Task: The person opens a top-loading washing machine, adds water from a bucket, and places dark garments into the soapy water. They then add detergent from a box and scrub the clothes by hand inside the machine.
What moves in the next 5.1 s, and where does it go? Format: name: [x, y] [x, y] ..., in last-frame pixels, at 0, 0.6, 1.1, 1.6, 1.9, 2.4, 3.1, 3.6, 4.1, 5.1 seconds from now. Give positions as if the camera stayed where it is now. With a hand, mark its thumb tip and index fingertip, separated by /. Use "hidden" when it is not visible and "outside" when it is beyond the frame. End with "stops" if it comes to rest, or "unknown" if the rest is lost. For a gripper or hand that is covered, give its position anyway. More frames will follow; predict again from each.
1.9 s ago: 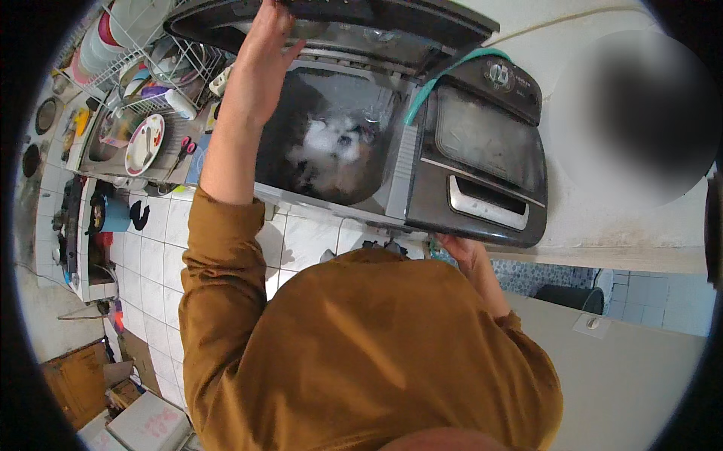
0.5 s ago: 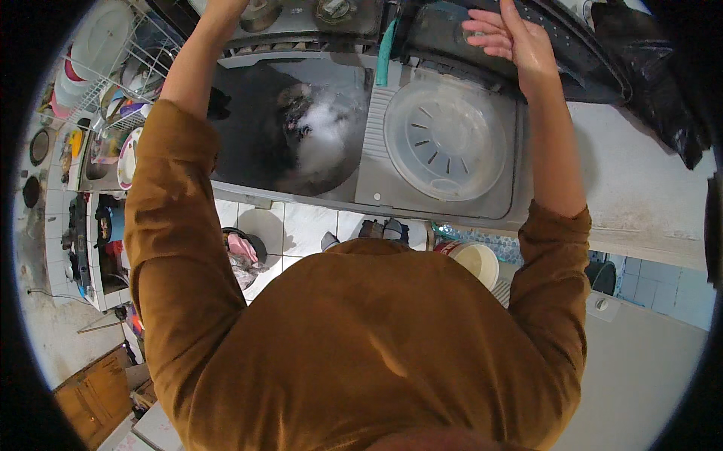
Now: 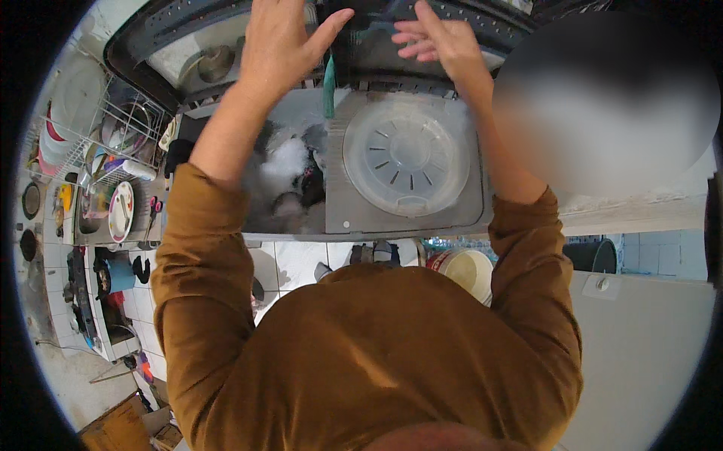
large dark wash tub lid: [220, 39] [224, 20] stops
dark spin tub lid with silver handle: [429, 34] [444, 56] [436, 83] [432, 92] [433, 96] [439, 101] [427, 96] [436, 91] [439, 142] [427, 130]
green hose: [329, 85] [328, 78] [379, 11] [403, 7] [406, 4] [401, 3] [365, 34] [467, 5] [488, 30] [567, 178]
left hand: [347, 7]/outside [332, 89]/[326, 78] [340, 35]/[343, 28] [270, 50]/[369, 43] [276, 119]/[363, 56] [299, 122]/[368, 64] [308, 113]/[362, 58] [292, 122]/[351, 71] [350, 160]/[344, 133] [326, 194]/[347, 117]
right hand: [421, 8]/[400, 28] [426, 50]/[402, 65] [416, 94]/[401, 92] [414, 103]/[405, 103] [413, 107]/[408, 95] [577, 145]/[540, 120] [382, 33]/[365, 20] [484, 9]/[487, 4] [511, 21]/[504, 12] [529, 161]/[528, 152]

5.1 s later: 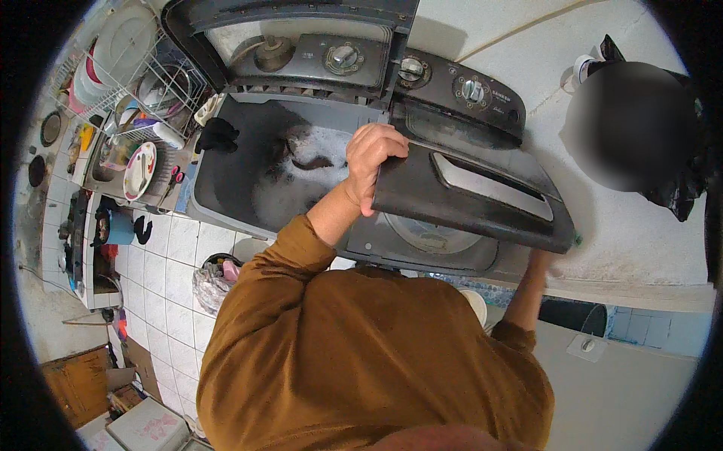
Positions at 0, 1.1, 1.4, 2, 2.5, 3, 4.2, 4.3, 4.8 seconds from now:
dark spin tub lid with silver handle: [469, 180] [507, 95] [503, 89] [492, 107] [504, 88] [497, 91] stops
green hose: [576, 240] [475, 141] [469, 136] [470, 137] [466, 140] [451, 130] [452, 132] [452, 134] [447, 139]
left hand: [369, 222]/[399, 151] [428, 62]/[417, 37] [413, 77]/[408, 35] [405, 104]/[393, 82] [394, 83]/[397, 71] [405, 74]/[381, 80] [402, 67]/[382, 71] [401, 68]/[382, 71] [392, 73]/[379, 70]
right hand: [546, 218]/[547, 209] [389, 129]/[388, 122] [401, 124]/[396, 117] [422, 125]/[421, 117] [408, 125]/[405, 118] [415, 123]/[411, 116] [473, 141]/[477, 132] [478, 144]/[491, 137] [482, 152]/[525, 169]

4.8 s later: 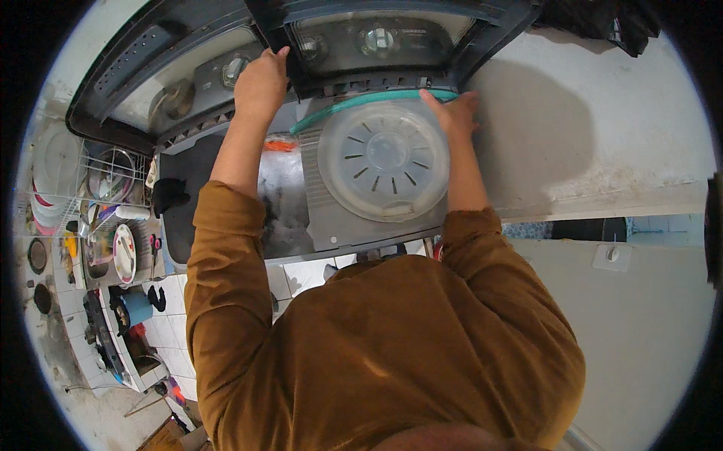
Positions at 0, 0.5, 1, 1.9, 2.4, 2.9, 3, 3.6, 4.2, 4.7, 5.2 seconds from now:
small gray bucket: hidden hidden hidden hidden hidden [425, 348] [425, 348] [425, 348] [425, 348] [424, 348] [429, 331]
left hand: [285, 62]/[273, 64] [286, 57]/[270, 72] [286, 55]/[273, 75] [292, 52]/[277, 71] [286, 51]/[266, 62] [271, 34]/[258, 34] [270, 31]/[257, 31] unknown
right hand: [421, 96]/[478, 95] [423, 93]/[480, 79] [428, 96]/[468, 84] [442, 103]/[447, 93] [434, 120]/[437, 105] [403, 296]/[407, 287] [398, 311]/[402, 303] [403, 344]/[399, 339] [402, 349]/[396, 339] [409, 337]/[406, 343] [407, 337]/[409, 336]

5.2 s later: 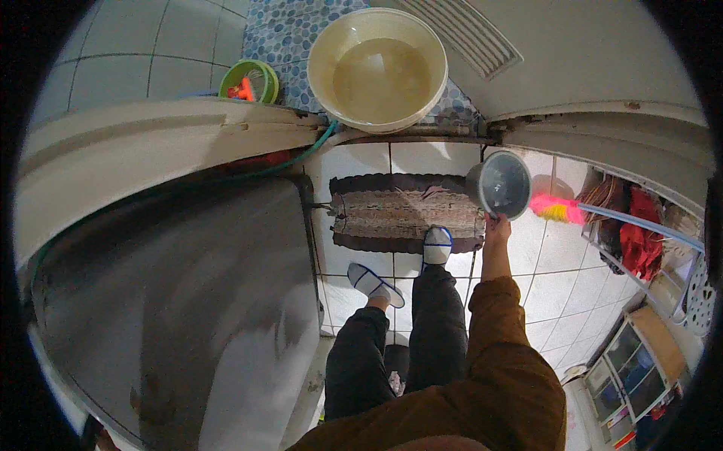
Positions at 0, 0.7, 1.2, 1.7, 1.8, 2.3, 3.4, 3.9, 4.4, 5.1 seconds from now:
small gray bucket: [502, 185] [479, 325] hidden hidden hidden hidden hidden hidden hidden hidden
right hand: [500, 213]/[502, 207] [552, 302]/[546, 272] unknown

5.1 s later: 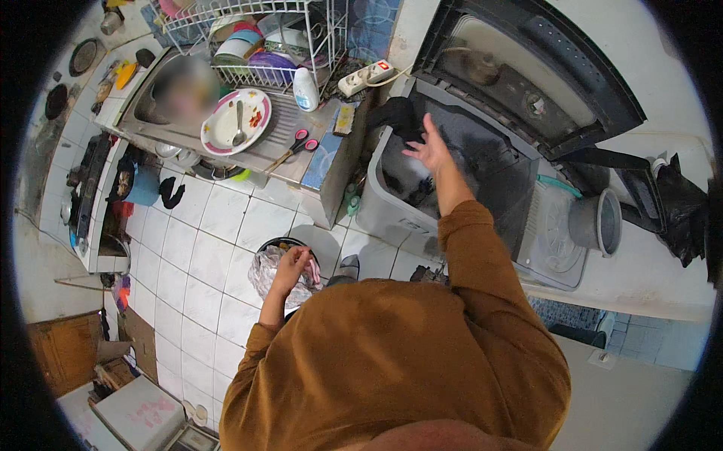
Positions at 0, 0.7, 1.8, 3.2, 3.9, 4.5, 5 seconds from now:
black sock: [392, 115] [431, 140] [463, 162] [463, 179] [501, 203] [482, 208] [481, 188]
black sock: [403, 117] [460, 139] [540, 187] [512, 185] [539, 194] [518, 206] [516, 197]
left hand: [306, 252]/[309, 250] [407, 156]/[413, 145] [456, 152]/[451, 143] [463, 141]/[463, 143] [515, 181]/[510, 176] [506, 181]/[501, 187] [478, 182]/[499, 165]
right hand: [422, 115]/[427, 121] [476, 122]/[458, 122] [565, 175]/[562, 164] [530, 204]/[534, 195] [542, 198]/[541, 179] [520, 190]/[517, 182] [532, 190]/[525, 181]

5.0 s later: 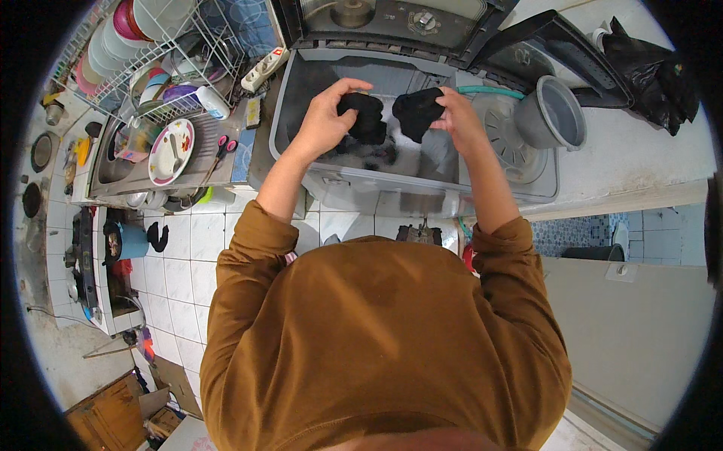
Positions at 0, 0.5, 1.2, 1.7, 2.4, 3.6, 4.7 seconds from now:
black sock: [363, 117] [388, 122] [579, 96] [565, 118] [581, 106] [473, 126] [445, 116]
left hand: [355, 112]/[368, 87] [379, 120]/[378, 107] [317, 170]/[320, 160] [287, 202]/[288, 194] [283, 206]/[285, 201] [295, 236]/[296, 231] [151, 177]/[150, 178]
right hand: [437, 100]/[427, 95] [382, 137]/[387, 109] [600, 91]/[605, 87] [545, 124]/[546, 114] [613, 97]/[608, 86] [484, 155]/[482, 138] [360, 137]/[354, 125]

